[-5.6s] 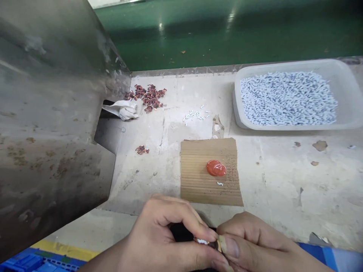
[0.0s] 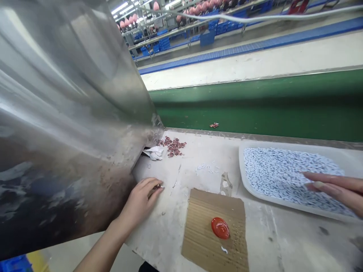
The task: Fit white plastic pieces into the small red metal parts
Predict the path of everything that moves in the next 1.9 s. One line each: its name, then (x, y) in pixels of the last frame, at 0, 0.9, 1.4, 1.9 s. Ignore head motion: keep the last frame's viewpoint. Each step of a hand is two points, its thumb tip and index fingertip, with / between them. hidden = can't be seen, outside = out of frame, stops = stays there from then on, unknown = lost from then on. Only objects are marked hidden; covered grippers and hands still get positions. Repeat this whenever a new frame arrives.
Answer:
small bunch of red metal parts: (157, 187) outside outside (177, 231)
small white plastic piece: hidden outside outside (231, 251)
left hand: (160, 191)/(163, 187) outside outside (180, 235)/(185, 226)

